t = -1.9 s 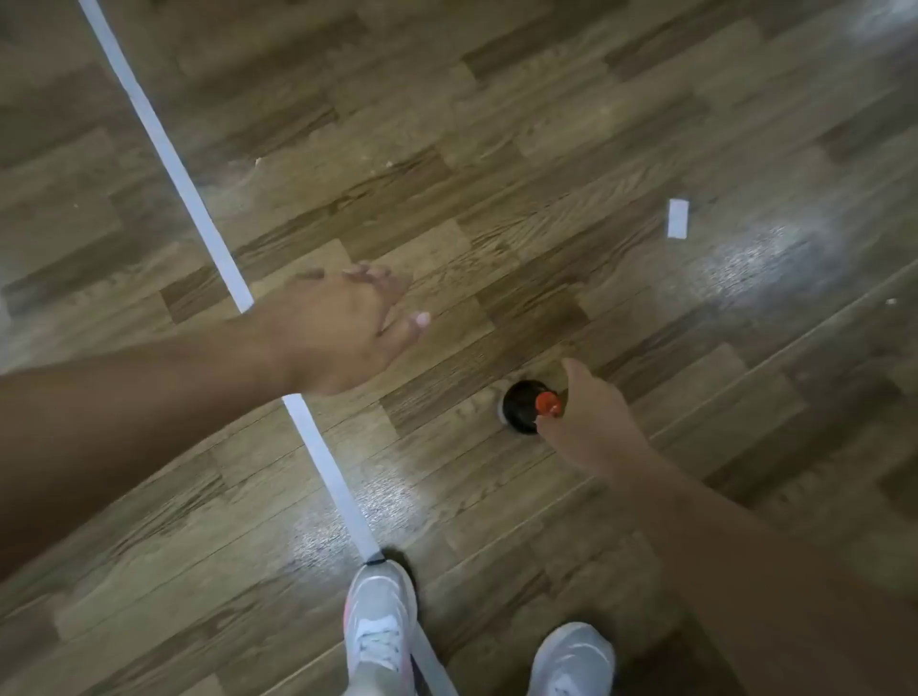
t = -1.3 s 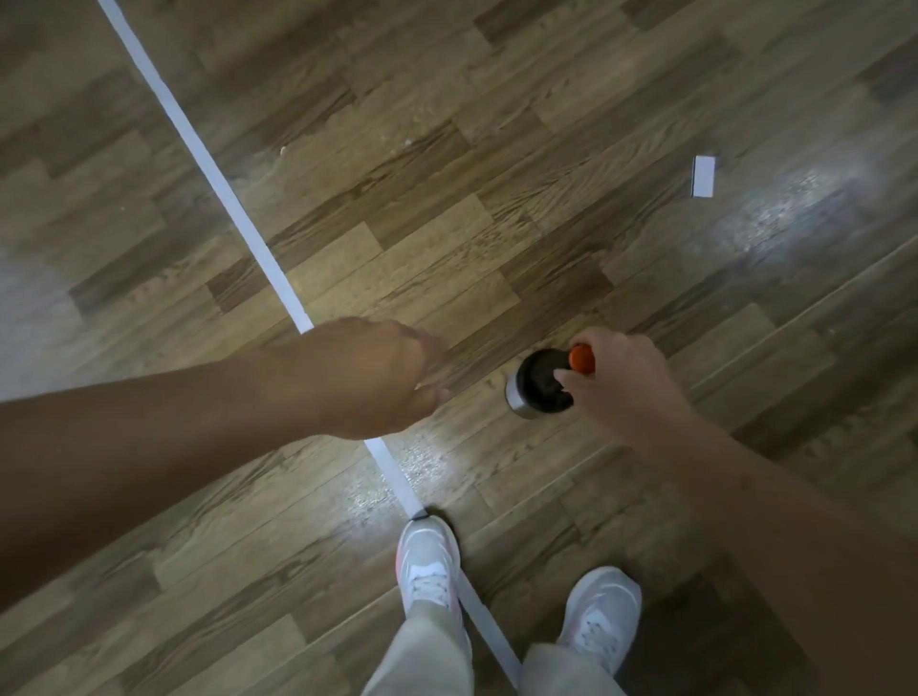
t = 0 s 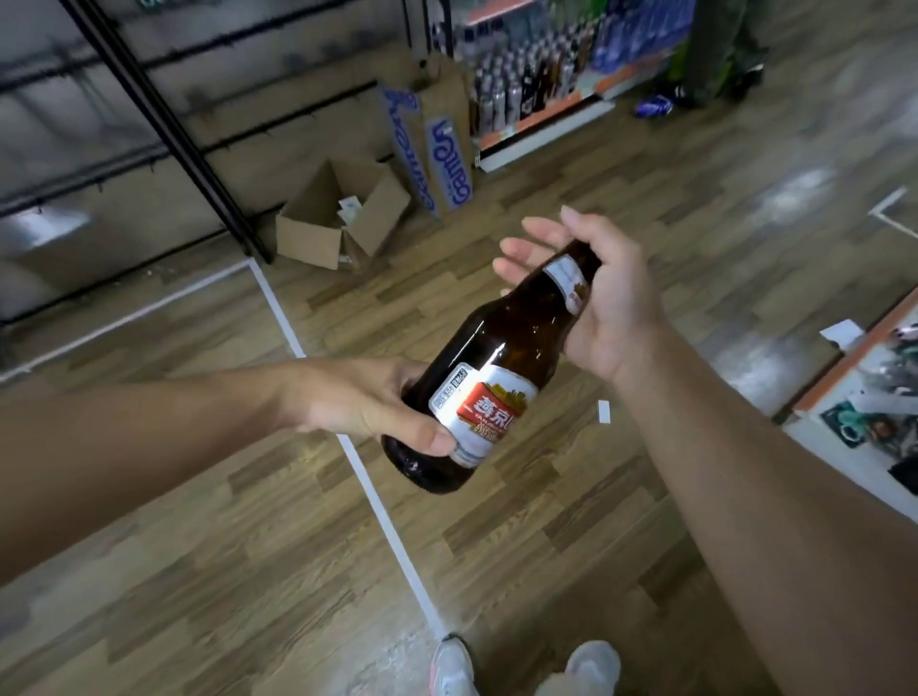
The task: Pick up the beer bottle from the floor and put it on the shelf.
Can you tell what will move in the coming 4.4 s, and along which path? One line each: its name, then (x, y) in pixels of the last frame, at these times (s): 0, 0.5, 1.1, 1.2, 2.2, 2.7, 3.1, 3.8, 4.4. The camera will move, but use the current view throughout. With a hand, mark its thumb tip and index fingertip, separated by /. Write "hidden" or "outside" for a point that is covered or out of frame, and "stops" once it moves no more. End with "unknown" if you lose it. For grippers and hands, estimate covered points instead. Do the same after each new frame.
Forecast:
brown beer bottle with orange cap: (495, 366) (682, 135) outside outside outside outside outside outside outside
left hand: (450, 451)/(478, 419) (710, 233)/(647, 164) outside outside outside outside outside outside outside
right hand: (558, 216)/(523, 235) outside outside outside outside outside outside outside outside

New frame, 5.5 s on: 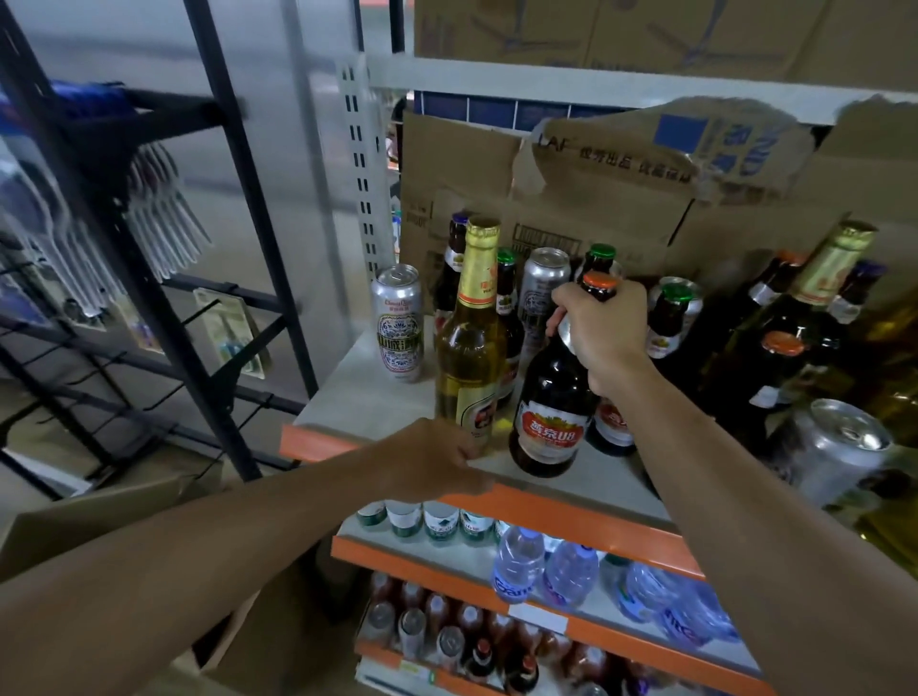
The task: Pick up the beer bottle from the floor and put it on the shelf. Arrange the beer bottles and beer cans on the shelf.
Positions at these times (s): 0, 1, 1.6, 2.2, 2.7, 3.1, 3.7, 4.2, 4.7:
tall golden beer bottle: (472, 349) (472, 349) (472, 349) (472, 349) (468, 349) (457, 344) (513, 295) (540, 326) (601, 359)
left hand: (493, 480)/(471, 472) (578, 505)/(575, 498) (717, 525)/(704, 530) (532, 509)/(518, 508) (429, 462)/(421, 440) (441, 458)/(421, 412) (475, 443)/(486, 397) (506, 461)/(536, 434) (565, 524)/(593, 488)
right hand: (562, 293)/(558, 316) (609, 318)/(613, 323) (847, 373)/(819, 418) (605, 307)/(595, 338) (446, 272)/(456, 265) (432, 273)/(430, 286) (517, 145)/(511, 159) (539, 164)/(538, 179) (633, 175)/(637, 193)

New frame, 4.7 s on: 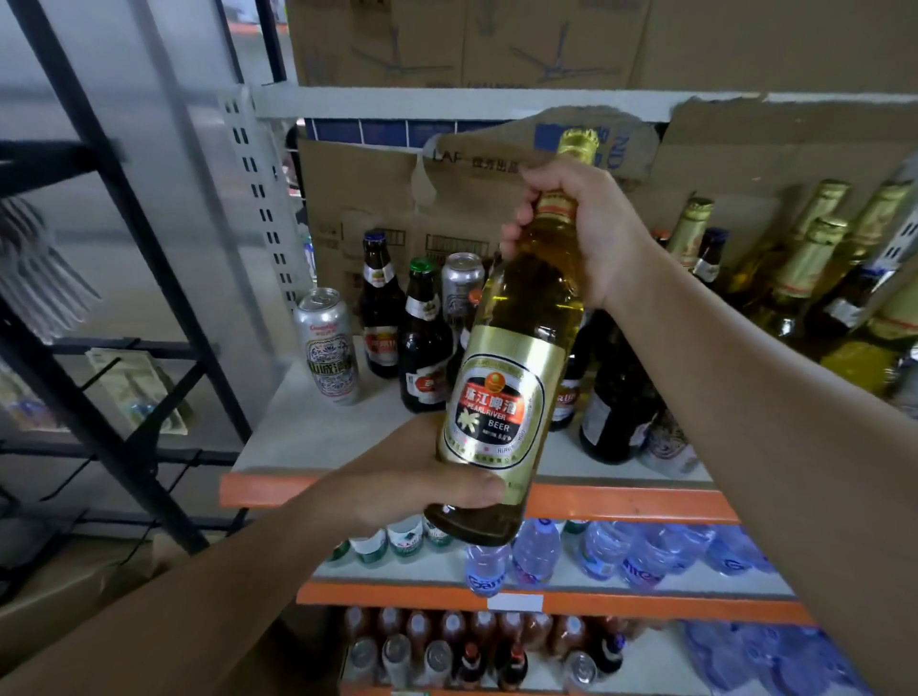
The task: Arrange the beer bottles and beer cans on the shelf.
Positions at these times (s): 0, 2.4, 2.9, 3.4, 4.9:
tall golden beer bottle: (521, 344) hidden hidden hidden outside

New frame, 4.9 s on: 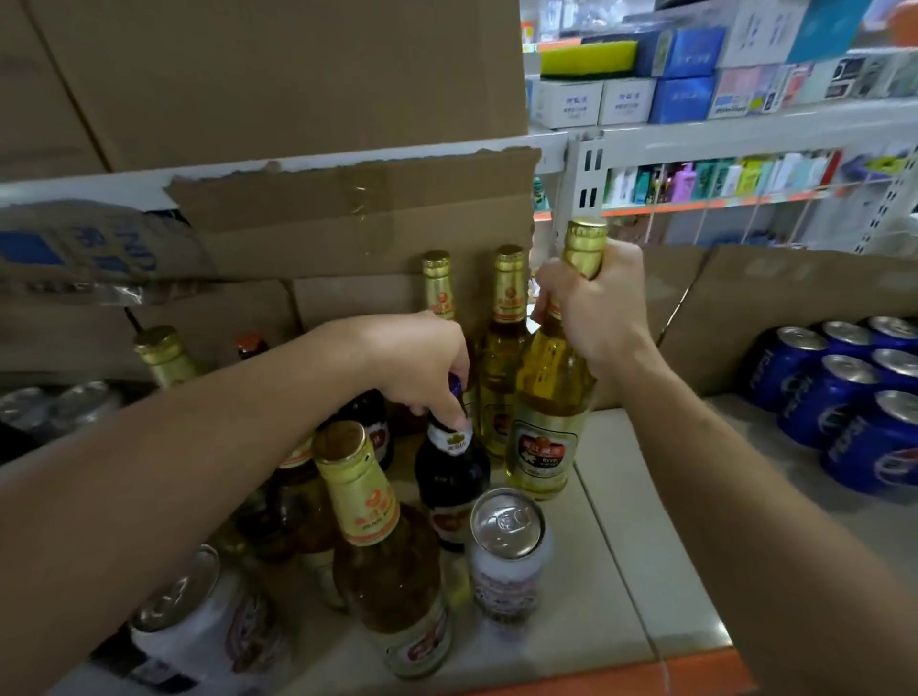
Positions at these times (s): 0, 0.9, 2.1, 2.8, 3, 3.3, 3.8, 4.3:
tall golden beer bottle: (554, 376) (503, 416) (495, 422) (499, 421) (500, 417) (508, 416) (508, 418) (456, 445)
left hand: (474, 417)/(465, 391) (446, 408)/(442, 383) (432, 371)/(428, 334) (416, 361)/(395, 366) (422, 360)/(399, 368) (424, 365)/(399, 373) (416, 326)/(395, 350) (308, 287)/(307, 321)
right hand: (541, 271)/(547, 287) (485, 323)/(487, 333) (487, 337)/(485, 343) (501, 330)/(496, 338) (500, 332)/(493, 340) (495, 322)/(500, 331) (478, 313)/(500, 313) (487, 314)/(492, 321)

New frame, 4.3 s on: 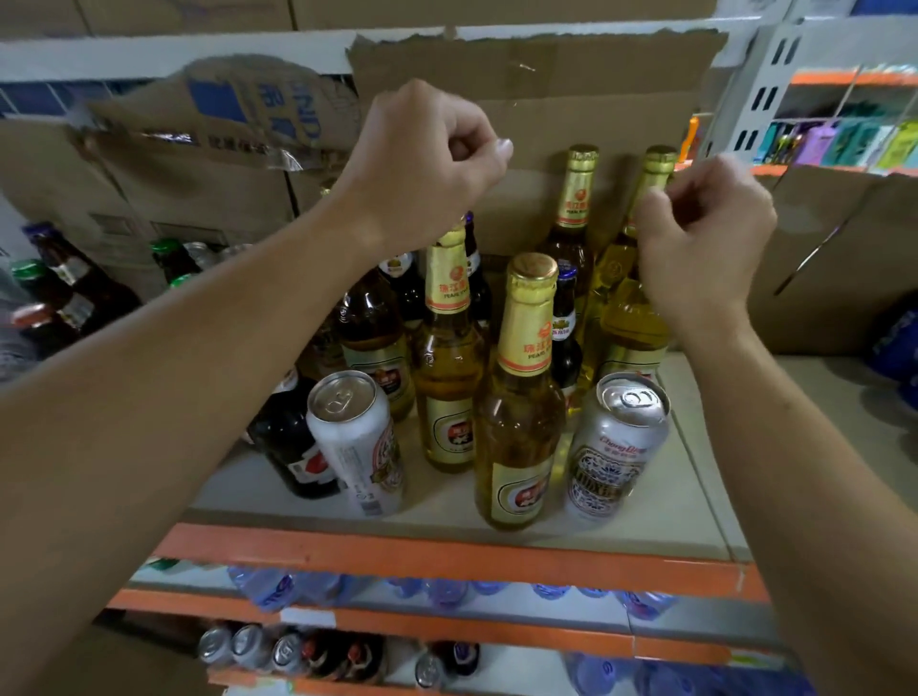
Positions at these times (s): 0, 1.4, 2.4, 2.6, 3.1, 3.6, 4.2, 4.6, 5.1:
tall golden beer bottle: (519, 406) (519, 406) (515, 408) (514, 396) (543, 421) (643, 456) (755, 419) (735, 379) (687, 377)
silver patterned beer can: (614, 446) (614, 446) (614, 446) (614, 446) (614, 446) (613, 440) (613, 433) (542, 434) (519, 434)
left hand: (508, 132)/(490, 174) (353, 426)/(314, 461) (476, 553)/(474, 526) (499, 566)/(468, 454) (512, 571)/(538, 513) (548, 597)/(574, 506) (645, 507)/(633, 444) (566, 496)/(569, 444) (543, 490)/(547, 433)
right hand: (656, 193)/(656, 202) (496, 298)/(524, 305) (472, 319)/(476, 356) (491, 292)/(490, 326) (527, 225)/(533, 249) (635, 272)/(657, 278) (754, 268)/(767, 270) (734, 258)/(749, 262) (688, 285)/(690, 291)

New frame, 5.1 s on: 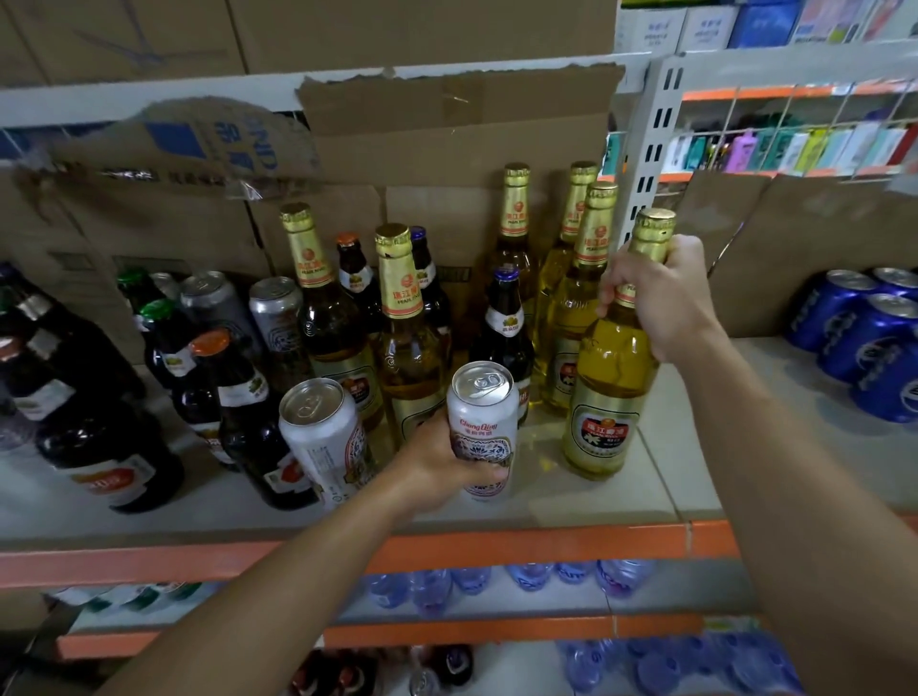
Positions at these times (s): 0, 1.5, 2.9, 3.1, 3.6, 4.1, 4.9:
tall golden beer bottle: (617, 359) (591, 351) (573, 354) (573, 354) (573, 354) (573, 354) hidden
silver patterned beer can: (483, 429) (483, 432) (477, 441) (476, 434) (431, 415) (260, 429) outside
left hand: (505, 475)/(504, 422) (500, 477)/(489, 418) (464, 525)/(442, 493) (430, 561)/(431, 514) (394, 554)/(404, 472) (131, 575)/(208, 491) outside
right hand: (609, 279)/(610, 283) (585, 263)/(579, 281) (440, 385)/(449, 369) (450, 370)/(452, 368) (438, 277)/(432, 312) (231, 297)/(253, 313) outside

